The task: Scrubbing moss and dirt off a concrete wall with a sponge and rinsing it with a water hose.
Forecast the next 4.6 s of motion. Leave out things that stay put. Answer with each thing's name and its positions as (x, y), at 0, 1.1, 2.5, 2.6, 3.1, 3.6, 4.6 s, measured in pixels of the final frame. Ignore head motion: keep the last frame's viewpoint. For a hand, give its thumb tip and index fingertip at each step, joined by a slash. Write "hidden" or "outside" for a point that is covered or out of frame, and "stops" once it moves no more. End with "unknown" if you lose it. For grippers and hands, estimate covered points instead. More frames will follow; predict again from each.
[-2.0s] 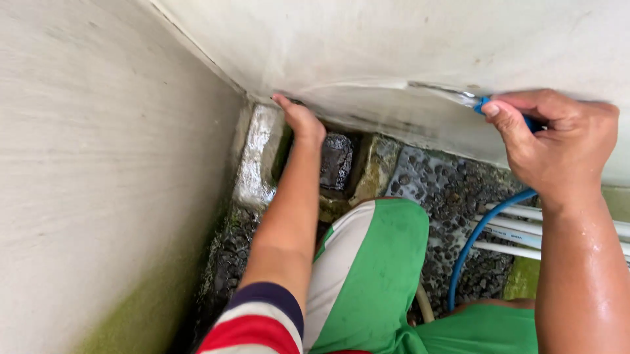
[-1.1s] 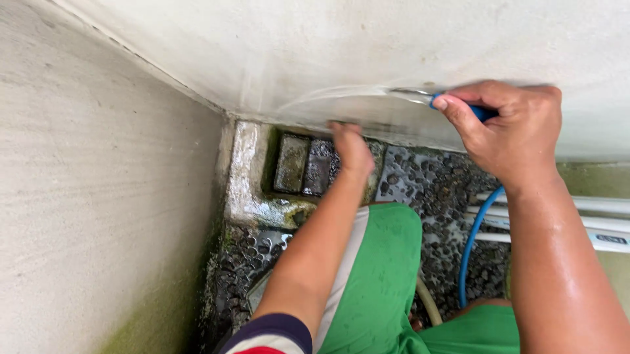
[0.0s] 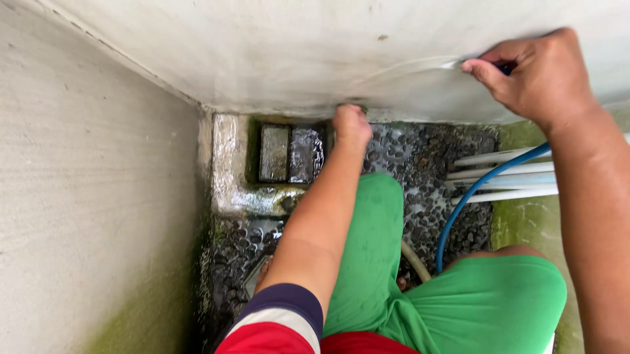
green and yellow sponge: (353, 106) (323, 114) (256, 113) (271, 114) (328, 114) (333, 110) (263, 68)
blue water hose: (502, 68) (499, 90) (513, 89) (508, 92) (494, 96) (491, 88) (486, 85)
left hand: (333, 119)/(334, 121) (326, 116)/(317, 118) (259, 114)/(264, 118) (267, 115)/(276, 116) (353, 112)/(340, 103) (352, 107)/(346, 103) (282, 72)/(265, 69)
right hand: (464, 75)/(480, 71) (467, 86)/(481, 84) (479, 87)/(485, 91) (475, 87)/(482, 90) (463, 88)/(478, 80) (458, 82)/(475, 78) (456, 79)/(472, 77)

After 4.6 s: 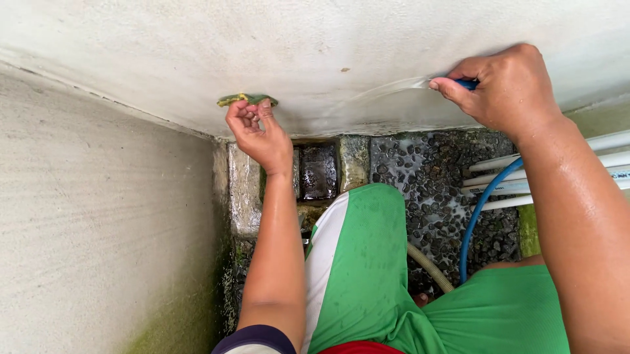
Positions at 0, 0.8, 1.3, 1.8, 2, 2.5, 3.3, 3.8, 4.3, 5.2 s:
green and yellow sponge: (247, 99) (277, 93) (368, 85) (201, 81) (249, 65) (282, 74) (371, 96) (339, 106) (319, 108) (295, 109)
blue water hose: (465, 85) (471, 76) (458, 45) (455, 37) (464, 31) (472, 41) (498, 47) (492, 59) (486, 61) (530, 57)
left hand: (266, 100)/(250, 100) (287, 94)/(285, 96) (365, 90)/(364, 91) (204, 78)/(202, 82) (259, 66)/(259, 68) (278, 73)/(281, 76) (366, 102)/(365, 102) (348, 108)/(349, 109) (316, 110)/(319, 111) (298, 111)/(299, 114)
right hand: (433, 84)/(450, 79) (437, 75)/(450, 70) (467, 36)/(469, 43) (477, 29)/(475, 34) (484, 27)/(484, 33) (483, 26)/(489, 36) (514, 44)/(515, 39) (508, 51)/(509, 49) (503, 56)/(504, 52) (496, 57)/(503, 48)

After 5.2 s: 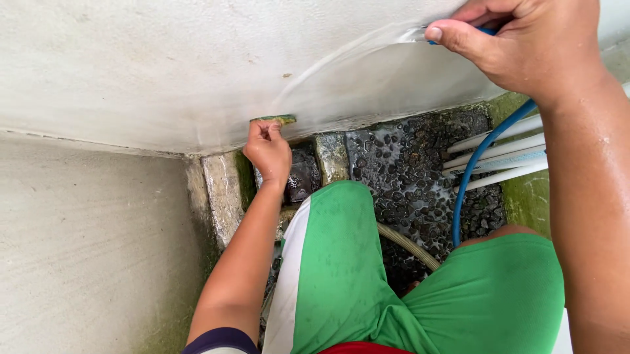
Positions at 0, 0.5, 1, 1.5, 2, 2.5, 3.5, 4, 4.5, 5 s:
green and yellow sponge: (274, 120) (379, 75) (308, 76) (408, 69) (307, 111) (341, 119) (349, 124) (296, 122) (313, 113) (236, 119)
blue water hose: (483, 31) (494, 19) (567, 7) (500, 45) (475, 50) (464, 55) (463, 53) (468, 48) (462, 52) (473, 51)
left hand: (277, 122)/(278, 124) (373, 78)/(370, 84) (311, 76)/(311, 81) (406, 73)/(403, 80) (310, 111)/(310, 115) (339, 118)/(340, 120) (348, 124)/(349, 125) (298, 123)/(297, 124) (307, 118)/(311, 115) (234, 120)/(236, 112)
right hand: (451, 37)/(456, 27) (455, 22)/(466, 13) outside (474, 40)/(491, 45) (460, 47)/(482, 52) (449, 50)/(471, 52) (448, 48)/(468, 53) (454, 49)/(466, 49) (450, 52)/(462, 53) (453, 46)/(469, 51)

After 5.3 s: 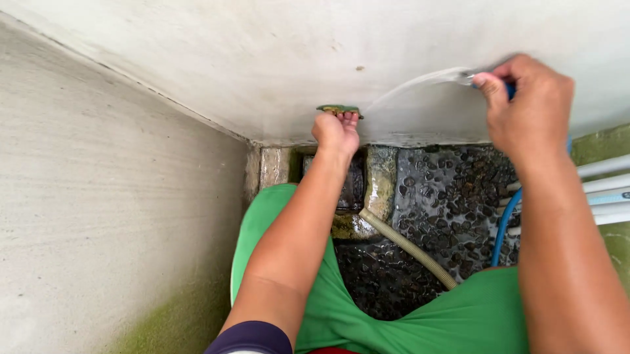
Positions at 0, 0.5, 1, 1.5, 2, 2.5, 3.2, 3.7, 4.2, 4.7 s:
green and yellow sponge: (340, 110) (258, 106) (243, 110) (300, 91) (224, 91) (308, 46) (213, 88) (249, 118) outside outside
blue water hose: (508, 89) (405, 49) (355, 56) (345, 54) (363, 44) outside outside (404, 4) hidden hidden
left hand: (329, 109)/(332, 105) (254, 110)/(258, 105) (232, 113)/(242, 107) (296, 86)/(296, 91) (220, 89)/(220, 89) (311, 48)/(308, 51) (205, 84)/(211, 95) (250, 121)/(242, 119) outside outside
right hand: (477, 74)/(487, 81) (365, 40)/(387, 38) (353, 43)/(372, 43) (343, 40)/(359, 40) (351, 23)/(366, 25) outside outside outside/(387, 11) unknown

